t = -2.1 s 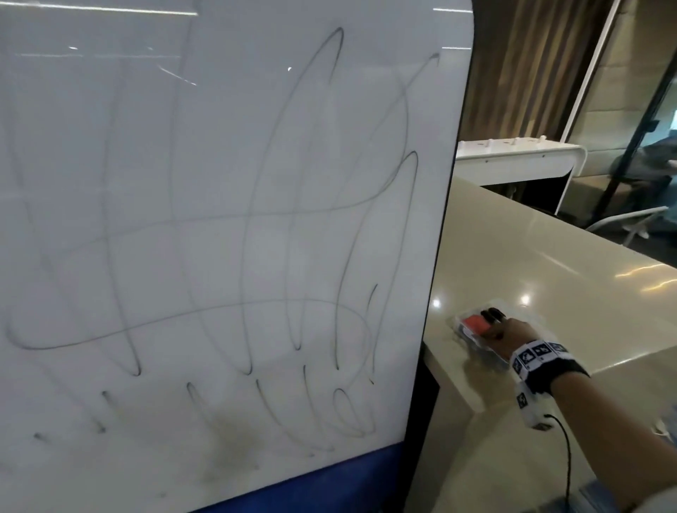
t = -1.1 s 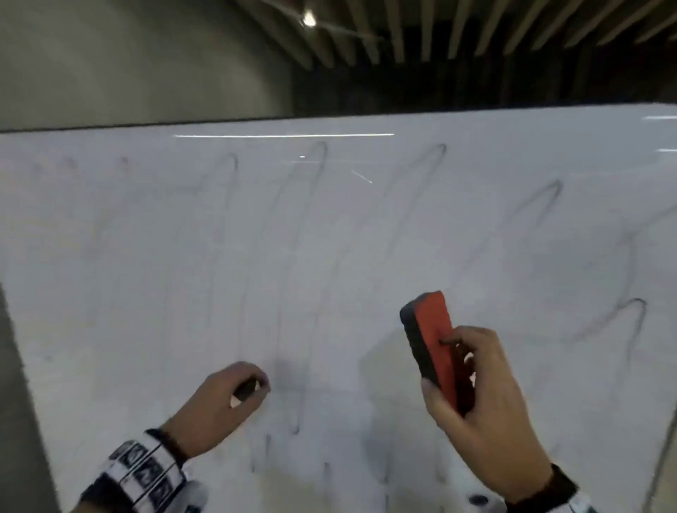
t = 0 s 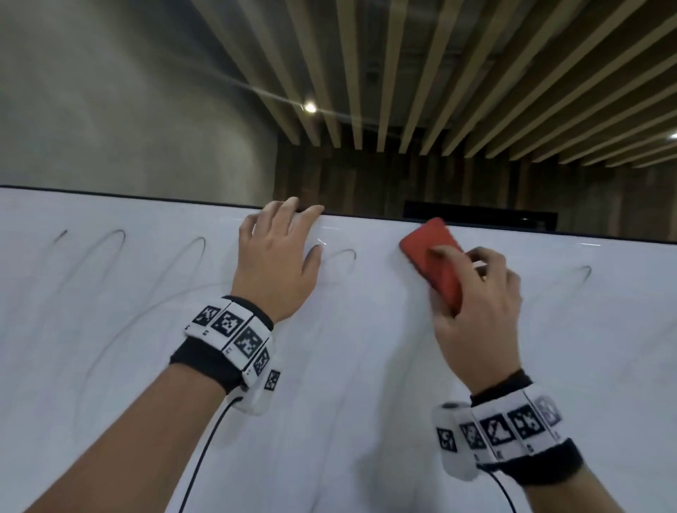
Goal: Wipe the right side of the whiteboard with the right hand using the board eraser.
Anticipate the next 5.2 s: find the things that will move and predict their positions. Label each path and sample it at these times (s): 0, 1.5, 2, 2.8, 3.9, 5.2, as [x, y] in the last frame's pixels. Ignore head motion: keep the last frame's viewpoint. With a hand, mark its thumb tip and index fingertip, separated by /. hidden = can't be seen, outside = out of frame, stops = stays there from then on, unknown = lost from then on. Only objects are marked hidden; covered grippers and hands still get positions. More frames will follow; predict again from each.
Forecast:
red and black board eraser: [437, 262] [482, 298] [559, 274] [604, 277] [458, 444] outside
left hand: [315, 245]/[313, 213] [374, 243]/[351, 208] [402, 252]/[408, 215] [407, 255]/[406, 215] [415, 261]/[405, 216] [539, 290]/[522, 237]
right hand: [435, 295]/[439, 256] [500, 327]/[481, 286] [551, 307]/[553, 265] [586, 305]/[602, 263] [487, 484]/[456, 449] [669, 363]/outside

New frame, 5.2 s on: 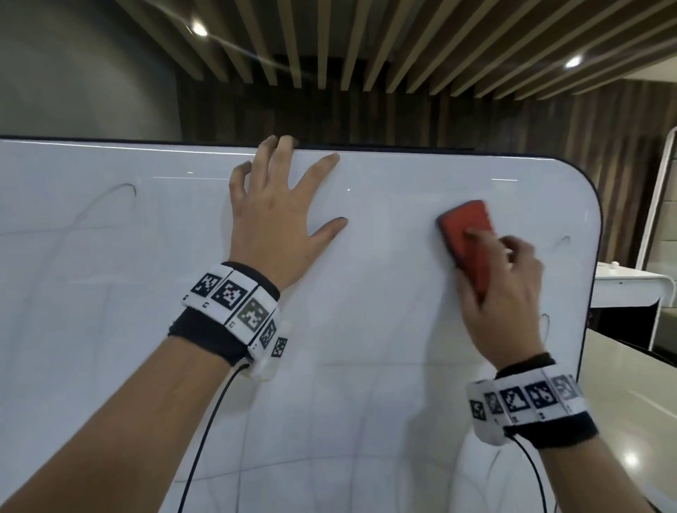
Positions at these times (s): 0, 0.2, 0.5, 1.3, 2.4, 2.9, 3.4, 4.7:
red and black board eraser: [471, 246] [518, 240] [567, 268] [480, 271] [422, 353] [559, 367] [538, 335] [467, 395]
left hand: [341, 211]/[325, 156] [343, 210]/[324, 155] [343, 210]/[325, 155] [342, 234]/[326, 171] [318, 293]/[312, 245] [332, 289]/[312, 245] [334, 295]/[311, 248] [338, 319]/[310, 268]
right hand: [462, 269]/[475, 233] [490, 258]/[525, 226] [546, 269]/[589, 251] [462, 289]/[482, 256] [422, 373]/[424, 345] [533, 368]/[577, 354] [511, 342]/[547, 323] [439, 408]/[469, 384]

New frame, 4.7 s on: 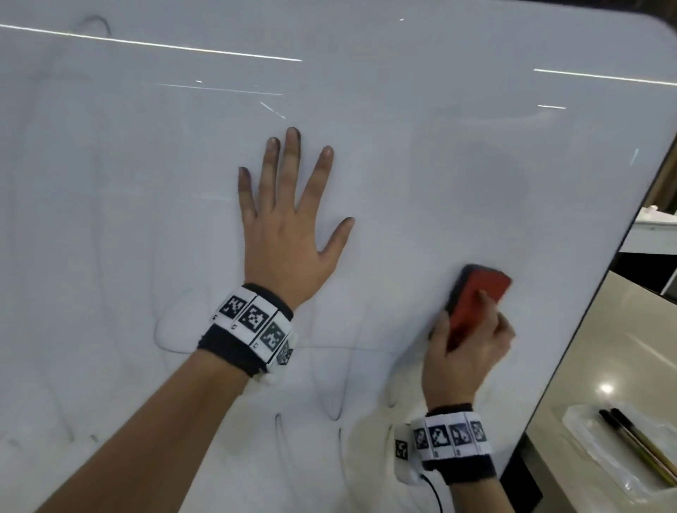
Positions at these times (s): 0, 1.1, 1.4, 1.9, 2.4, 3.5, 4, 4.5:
red and black board eraser: [474, 305] [296, 242] [212, 350] [213, 361] [239, 355] [359, 282] [383, 323] [307, 381]
left hand: [347, 214]/[319, 152] [165, 187]/[155, 132] [155, 189]/[150, 136] [155, 193]/[153, 141] [154, 192]/[152, 141] [198, 211]/[169, 156] [284, 280]/[283, 234] [282, 285]/[279, 238]
right hand: [442, 315]/[478, 295] [302, 263]/[289, 239] [238, 356]/[206, 354] [237, 370]/[210, 364] [261, 371]/[235, 361] [352, 301]/[353, 280] [371, 338]/[378, 316] [329, 396]/[309, 382]

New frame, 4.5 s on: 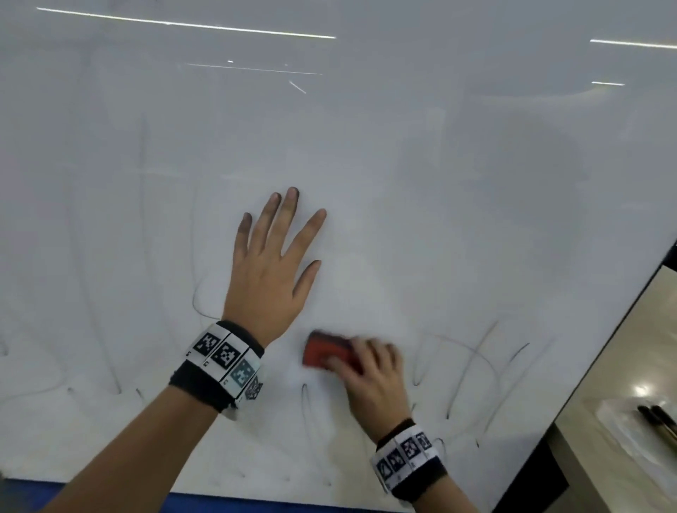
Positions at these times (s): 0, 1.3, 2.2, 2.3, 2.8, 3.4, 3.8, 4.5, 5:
red and black board eraser: [334, 353] [421, 328] [491, 343] [407, 363] [450, 356] [530, 412] [516, 427] [469, 407] [478, 441]
left hand: [314, 257]/[314, 210] [360, 270]/[379, 228] [379, 272]/[384, 234] [379, 273]/[382, 235] [403, 283]/[400, 245] [426, 315]/[429, 270] [426, 315]/[425, 273] [423, 319]/[422, 278] [420, 321]/[419, 281]
right hand: [355, 370]/[336, 354] [416, 346]/[418, 325] [468, 354]/[489, 337] [416, 380]/[410, 363] [452, 371]/[460, 352] [509, 404]/[543, 404] [498, 419]/[525, 419] [452, 405]/[475, 403] [473, 428]/[500, 435]

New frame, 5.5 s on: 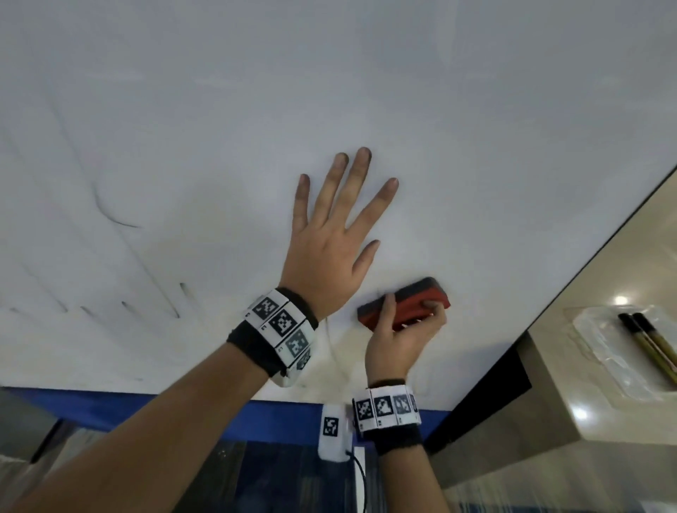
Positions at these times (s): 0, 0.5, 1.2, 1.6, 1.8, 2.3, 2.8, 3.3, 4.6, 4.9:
red and black board eraser: [403, 305] [385, 302] [324, 286] [262, 306] [272, 306] [382, 318] [402, 326] [422, 369] [402, 393] [405, 353]
left hand: [373, 234]/[382, 178] [248, 212]/[216, 156] [228, 228]/[208, 175] [214, 234]/[194, 184] [213, 234]/[193, 185] [269, 254]/[250, 204] [314, 264]/[298, 220] [324, 265]/[290, 220] [325, 267]/[287, 227] [325, 267]/[289, 228]
right hand: [396, 305]/[422, 307] [362, 303]/[392, 296] [312, 300]/[316, 284] [275, 315]/[257, 311] [276, 318]/[263, 312] [361, 324]/[380, 314] [379, 325]/[406, 318] [415, 365]/[438, 367] [395, 388]/[414, 390] [399, 353]/[424, 358]

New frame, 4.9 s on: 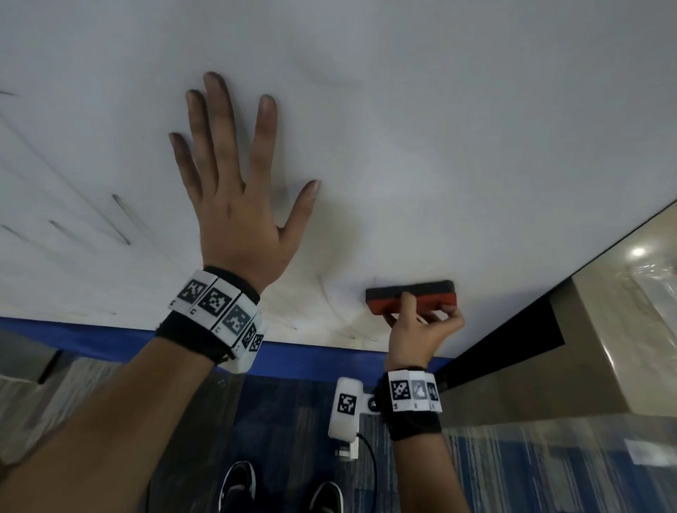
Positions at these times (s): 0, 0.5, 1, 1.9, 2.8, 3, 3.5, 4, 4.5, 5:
red and black board eraser: [411, 297] [390, 292] [376, 296] [367, 328] [360, 345] [339, 304] [323, 271] [301, 312] [316, 343] [280, 325]
left hand: [309, 176]/[253, 111] [309, 178]/[256, 115] [305, 186]/[260, 121] [303, 198]/[259, 138] [296, 208]/[268, 151] [276, 216]/[262, 157] [172, 171]/[93, 97] [176, 179]/[119, 117] [180, 180]/[126, 123] [180, 181]/[125, 125]
right hand: [404, 297]/[434, 303] [382, 293]/[413, 299] [368, 295]/[399, 303] [363, 327]/[376, 328] [352, 333]/[358, 338] [331, 302]/[347, 305] [316, 273]/[350, 279] [296, 307]/[320, 314] [305, 338]/[321, 337] [272, 321]/[294, 324]

